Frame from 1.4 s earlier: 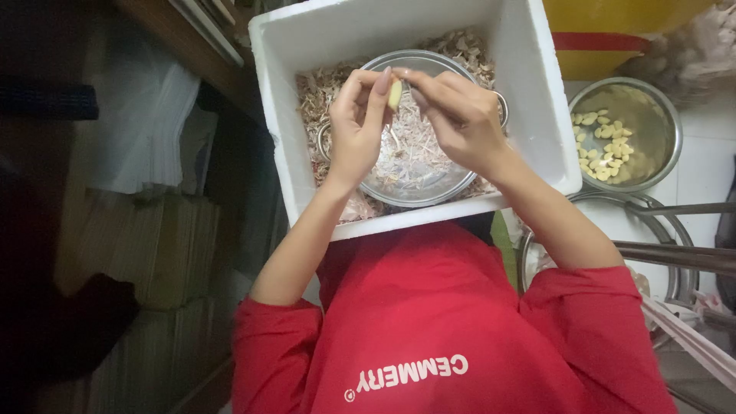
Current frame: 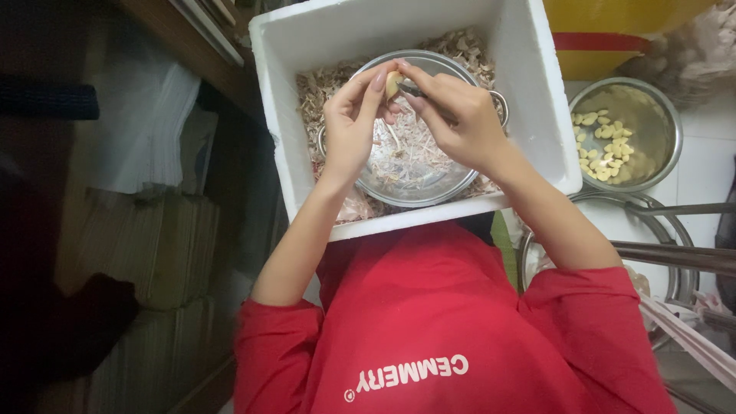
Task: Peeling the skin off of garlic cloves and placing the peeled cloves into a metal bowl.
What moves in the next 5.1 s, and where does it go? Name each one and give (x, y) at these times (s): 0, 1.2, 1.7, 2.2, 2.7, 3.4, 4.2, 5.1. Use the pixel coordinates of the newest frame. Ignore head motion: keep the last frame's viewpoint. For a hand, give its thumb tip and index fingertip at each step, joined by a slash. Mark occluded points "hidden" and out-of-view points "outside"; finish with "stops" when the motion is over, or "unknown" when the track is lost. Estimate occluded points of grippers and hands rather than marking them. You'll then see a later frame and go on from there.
pale yellow garlic clove: (392, 84) (395, 87) (395, 89) (398, 87) (398, 82) (396, 89) (394, 86) (428, 86)
small dark peeling knife: (413, 91) (415, 89) (411, 89) (416, 88) (416, 92) (410, 86) (423, 86) (444, 83)
left hand: (383, 81)/(397, 65) (386, 83)/(398, 68) (389, 84)/(398, 76) (388, 85)/(398, 70) (388, 84)/(395, 71) (389, 86)/(394, 72) (383, 82)/(397, 73) (414, 115)/(415, 130)
right hand: (416, 102)/(401, 65) (416, 102)/(402, 62) (417, 103)/(397, 67) (412, 101)/(401, 61) (410, 107)/(400, 62) (411, 102)/(396, 63) (431, 95)/(410, 56) (415, 95)/(428, 70)

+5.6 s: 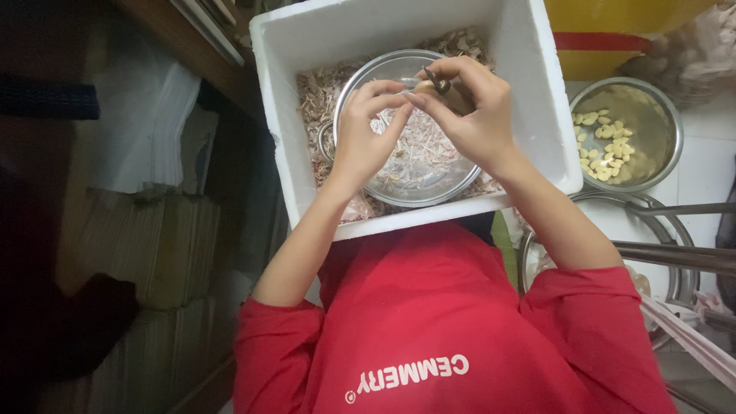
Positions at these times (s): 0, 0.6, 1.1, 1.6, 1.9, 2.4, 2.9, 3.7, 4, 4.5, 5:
pale yellow garlic clove: (424, 89) (423, 92) (424, 93) (426, 90) (428, 87) (428, 87) (426, 90) (430, 85) (426, 86) (428, 93) (360, 68)
small dark peeling knife: (439, 83) (437, 85) (437, 86) (440, 83) (443, 80) (443, 80) (440, 81) (447, 79) (442, 84) (443, 90) (421, 93)
left hand: (408, 111)/(411, 109) (407, 111)/(410, 107) (403, 112)/(414, 105) (409, 111)/(416, 103) (409, 110)/(413, 107) (405, 98)/(409, 105) (420, 117)/(415, 87) (411, 103)/(428, 73) (421, 105)/(425, 77) (422, 108)/(429, 87) (349, 69)/(375, 55)
right hand: (411, 97)/(426, 75) (410, 100)/(423, 79) (409, 101)/(423, 81) (411, 96)/(425, 77) (414, 93)/(428, 73) (415, 95)/(428, 71) (411, 97)/(423, 77) (420, 102)/(429, 76) (421, 101)/(426, 90) (419, 112)/(430, 107) (405, 105)/(404, 83)

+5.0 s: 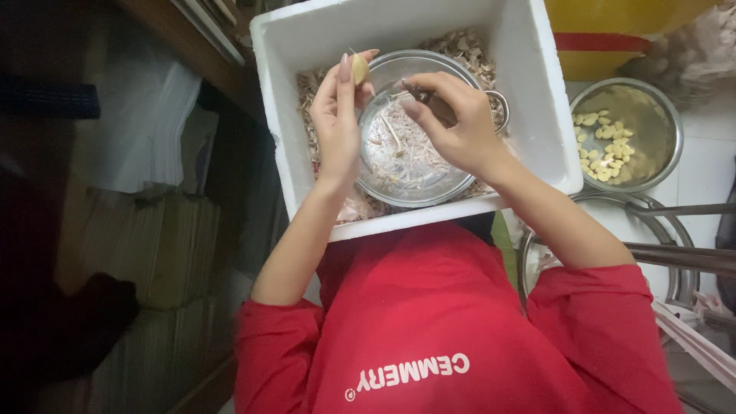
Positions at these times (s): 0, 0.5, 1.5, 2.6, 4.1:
pale yellow garlic clove: (359, 69) (383, 78) (387, 82) (392, 86) (391, 89)
small dark peeling knife: (420, 93) (404, 96) (408, 90) stops
left hand: (348, 70)/(373, 55) (371, 79)/(392, 77) (378, 82)/(392, 81) (383, 81)/(401, 86) (385, 86)/(399, 89)
right hand: (404, 105)/(403, 84) (408, 110)/(394, 64) (413, 102)/(394, 68) stops

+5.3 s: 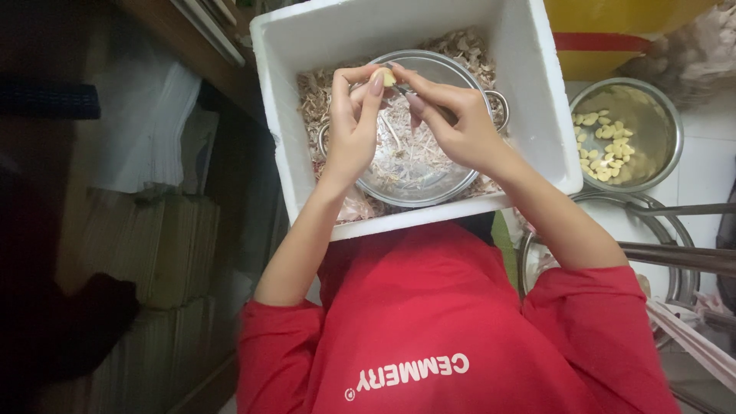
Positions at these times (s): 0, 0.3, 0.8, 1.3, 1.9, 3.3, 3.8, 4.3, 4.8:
left hand: (378, 85)/(380, 73) (378, 85)/(380, 71) (379, 85)/(378, 73) (379, 84)/(380, 72) (376, 84)/(385, 65) (378, 80)/(392, 68) stops
right hand: (411, 104)/(394, 68) (414, 101)/(396, 68) (413, 103)/(395, 70) (414, 102)/(396, 70) (409, 112)/(397, 67) (407, 118)/(392, 83) (406, 114)/(394, 77) (413, 116)/(391, 92) (422, 106)/(401, 78)

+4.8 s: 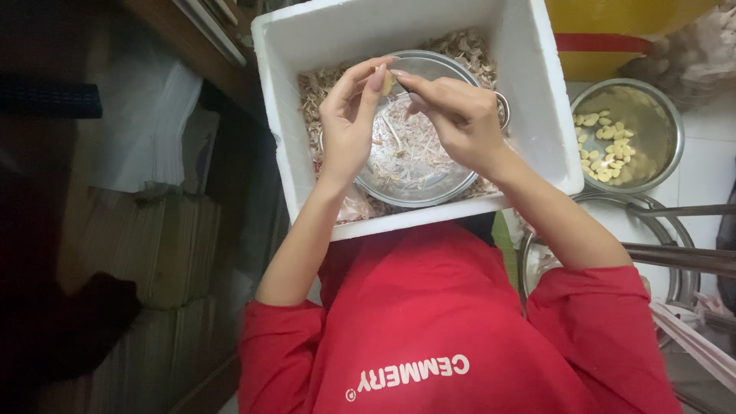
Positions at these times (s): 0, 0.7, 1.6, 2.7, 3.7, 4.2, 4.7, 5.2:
pale yellow garlic clove: (386, 82) (398, 94) hidden hidden (368, 133) stops
small dark peeling knife: (408, 89) (417, 81) (424, 63) (394, 70) (420, 61) (424, 68) (418, 70) (416, 76)
left hand: (381, 80)/(392, 62) (393, 88)/(402, 78) (414, 97)/(406, 92) (375, 112)/(385, 110) (383, 105)/(380, 82) (411, 94)/(409, 69) (407, 80)/(404, 77) (400, 82)/(399, 73)
right hand: (423, 105)/(402, 77) (426, 96)/(411, 64) (430, 70)/(410, 43) (401, 76)/(379, 59) (431, 70)/(420, 52) (435, 82)/(417, 62) (434, 85)/(405, 56) (430, 90)/(406, 66)

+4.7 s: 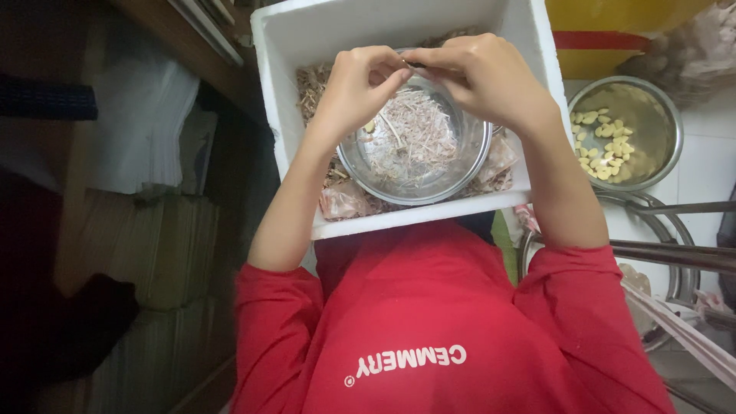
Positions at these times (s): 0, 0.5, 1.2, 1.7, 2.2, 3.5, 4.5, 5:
small dark peeling knife: (417, 66) (416, 72) (415, 42) (415, 29) (413, 26) (401, 39) stops
tiny unpeeled garlic piece: (406, 66) (402, 70) (399, 41) (398, 27) (398, 21) hidden hidden hidden
left hand: (407, 75)/(404, 73) (401, 79)/(400, 71) (394, 42)/(402, 24) (389, 35)/(400, 12) (391, 36)/(398, 12) (387, 42)/(392, 23) (387, 44)/(391, 31) (388, 40)/(389, 28)
right hand: (433, 80)/(405, 52) (429, 85)/(406, 61) (420, 58)/(404, 12) (417, 50)/(408, 2) (412, 46)/(404, 2) (412, 55)/(390, 16) stops

